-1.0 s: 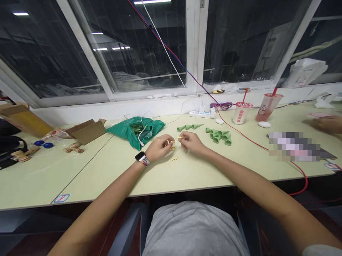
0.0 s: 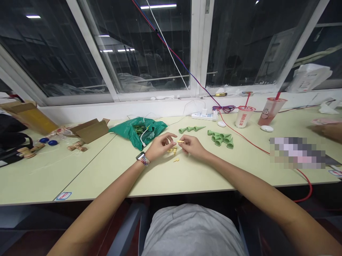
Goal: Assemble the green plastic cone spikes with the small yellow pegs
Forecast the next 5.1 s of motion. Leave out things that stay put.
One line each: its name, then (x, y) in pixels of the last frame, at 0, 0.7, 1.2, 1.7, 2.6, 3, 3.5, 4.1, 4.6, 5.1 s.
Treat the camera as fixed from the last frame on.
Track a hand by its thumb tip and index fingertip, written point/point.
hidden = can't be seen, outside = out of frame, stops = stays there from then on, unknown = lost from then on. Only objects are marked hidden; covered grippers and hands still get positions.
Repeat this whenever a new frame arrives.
green plastic cone spike: (199, 128) (199, 128) (199, 128) (197, 128) (192, 128) (190, 133) (190, 135) (209, 129) (217, 127) (218, 131)
left hand: (177, 143)/(177, 139) (162, 134)/(161, 135) (158, 144)/(158, 144) (160, 143)/(158, 146) (166, 138)/(167, 140) (188, 131)/(185, 133) (189, 132)/(188, 134) (177, 127)/(176, 129) (173, 126)/(172, 128) (175, 128)/(175, 129)
right hand: (178, 144)/(180, 145) (179, 147)/(176, 141) (181, 146)/(178, 145) (199, 129)/(197, 123) (192, 127)/(194, 127) (188, 130)/(190, 133) (188, 126)/(187, 131) (203, 116)/(203, 120) (215, 130)/(214, 128) (217, 130)/(215, 130)

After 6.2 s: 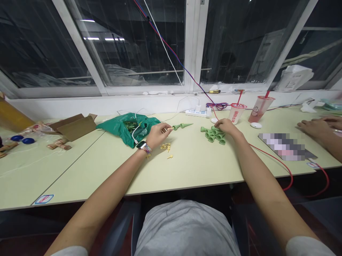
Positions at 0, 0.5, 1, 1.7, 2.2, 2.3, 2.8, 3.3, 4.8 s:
small yellow peg: (171, 129) (175, 132) (180, 137) stops
left hand: (172, 129)/(172, 131) (178, 132)/(177, 132) (183, 138)/(180, 138) (181, 139)/(181, 140) (181, 135)/(180, 141) (182, 135)/(180, 141) (181, 136)/(180, 140) (182, 134)/(179, 143) (180, 134)/(176, 142)
right hand: (220, 128)/(214, 127) (211, 122)/(206, 122) (183, 138)/(185, 144) (180, 136)/(183, 143) (180, 135)/(182, 141) (180, 135)/(182, 141) (181, 136)/(183, 139) stops

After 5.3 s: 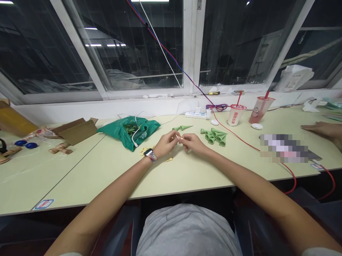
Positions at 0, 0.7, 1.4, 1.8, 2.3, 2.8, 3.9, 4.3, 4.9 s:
left hand: (181, 137)/(180, 139) (180, 139)/(180, 136) (180, 139)/(180, 137) (180, 138)/(179, 140) (179, 136)/(175, 142) (167, 143)/(168, 144) (177, 154)/(176, 140) (177, 149)/(178, 145) (179, 145)/(180, 143)

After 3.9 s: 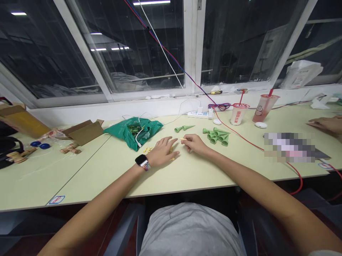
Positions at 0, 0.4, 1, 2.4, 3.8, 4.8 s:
small yellow peg: (183, 140) (183, 139) (182, 140) (179, 152) hidden hidden
small yellow peg: hidden hidden hidden hidden (165, 138) (155, 147)
left hand: (179, 153)/(179, 140) (179, 149)/(180, 145) (181, 144)/(182, 143) (170, 156)/(180, 146) (166, 140)/(167, 140) (154, 148)/(158, 147)
right hand: (181, 142)/(184, 145) (181, 141)/(184, 145) (181, 141)/(184, 144) (184, 153)/(184, 154) (181, 142)/(180, 144) (182, 145)/(180, 146)

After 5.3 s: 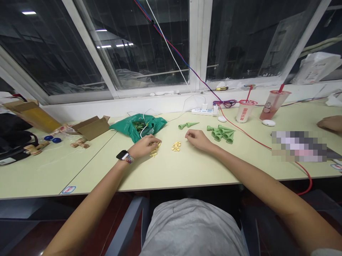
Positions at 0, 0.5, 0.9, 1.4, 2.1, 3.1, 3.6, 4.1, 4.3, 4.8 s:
green plastic cone spike: (191, 124) (189, 124) (188, 126) (187, 129) (183, 132) (181, 128) (182, 123) (214, 112) (211, 117) (209, 127)
small yellow peg: (159, 144) (159, 139) (179, 129) (190, 126) (188, 130) (188, 126) (191, 131) hidden hidden hidden
left hand: (159, 144)/(162, 143) (160, 140)/(162, 138) (181, 131)/(182, 123) (190, 128)/(190, 121) (187, 126)/(186, 129) (183, 123)/(183, 120) (185, 119)/(180, 120) (215, 106)/(211, 112) (212, 113)/(210, 113) (206, 124)/(207, 123)
right hand: (188, 136)/(186, 138) (191, 126)/(189, 124) (189, 123)/(191, 122) (190, 123)/(191, 126) (186, 131)/(189, 134) (188, 126)/(190, 128) (191, 132)/(194, 134) (192, 131)/(196, 133) (192, 132)/(194, 133) (192, 132)/(192, 134)

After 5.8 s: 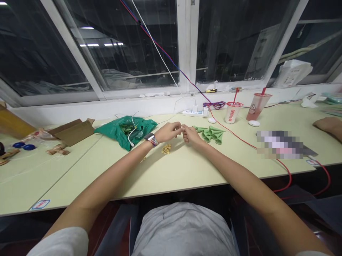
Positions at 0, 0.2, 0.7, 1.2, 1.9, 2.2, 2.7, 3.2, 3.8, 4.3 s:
small yellow peg: (182, 128) (179, 130) (178, 135) stops
left hand: (184, 129)/(181, 133) (181, 131)/(178, 138) (180, 133)/(175, 141) (179, 133)/(178, 139) (181, 131)/(176, 139) (181, 135)/(174, 139) (180, 129)/(171, 138) (178, 129)/(173, 138) (180, 134)/(177, 139) (180, 135)/(178, 135)
right hand: (181, 121)/(186, 131) (178, 124)/(182, 135) (178, 129)/(178, 141) (177, 125)/(182, 137) (179, 125)/(181, 138) (179, 128)/(183, 139) (179, 127)/(182, 137) stops

